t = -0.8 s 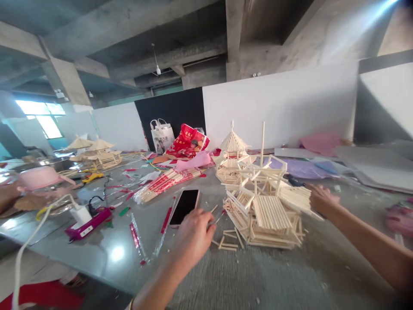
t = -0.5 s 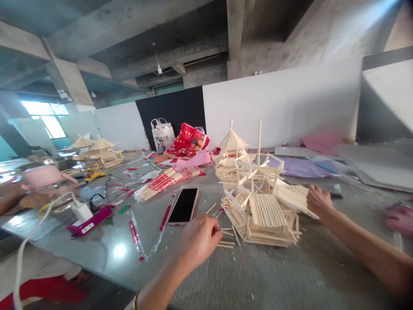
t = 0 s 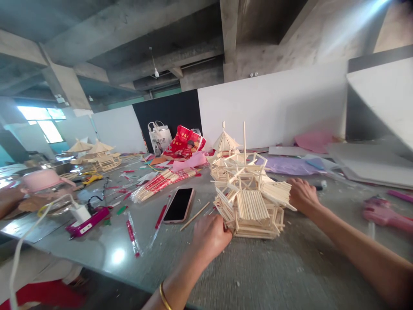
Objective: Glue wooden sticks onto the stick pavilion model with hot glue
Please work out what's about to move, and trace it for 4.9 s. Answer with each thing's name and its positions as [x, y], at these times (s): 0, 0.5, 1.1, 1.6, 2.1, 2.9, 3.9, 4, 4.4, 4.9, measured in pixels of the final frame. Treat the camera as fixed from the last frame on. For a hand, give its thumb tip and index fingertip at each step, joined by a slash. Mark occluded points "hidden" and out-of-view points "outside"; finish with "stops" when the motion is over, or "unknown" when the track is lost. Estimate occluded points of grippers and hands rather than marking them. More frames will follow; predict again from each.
short wooden stick: hidden hidden [217, 226] [234, 215] [236, 205] [235, 201] [203, 221] [203, 225] [193, 233] hidden
left hand: [224, 228]/[225, 229] [219, 230]/[219, 234] [217, 226]/[214, 236] [235, 213]/[231, 219] [239, 206]/[231, 210] [240, 205]/[232, 204] [205, 221]/[198, 217] [204, 223]/[199, 219] [198, 219]/[197, 221] [194, 233]/[194, 239]

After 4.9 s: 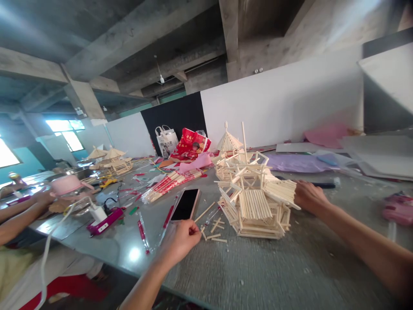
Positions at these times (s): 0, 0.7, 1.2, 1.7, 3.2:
short wooden stick: [204, 235] hidden hidden [203, 228] [236, 198]
left hand: [199, 232]/[199, 237] [207, 231]/[207, 236] [209, 233]/[213, 236] [202, 231]/[201, 237] [242, 206]/[233, 212]

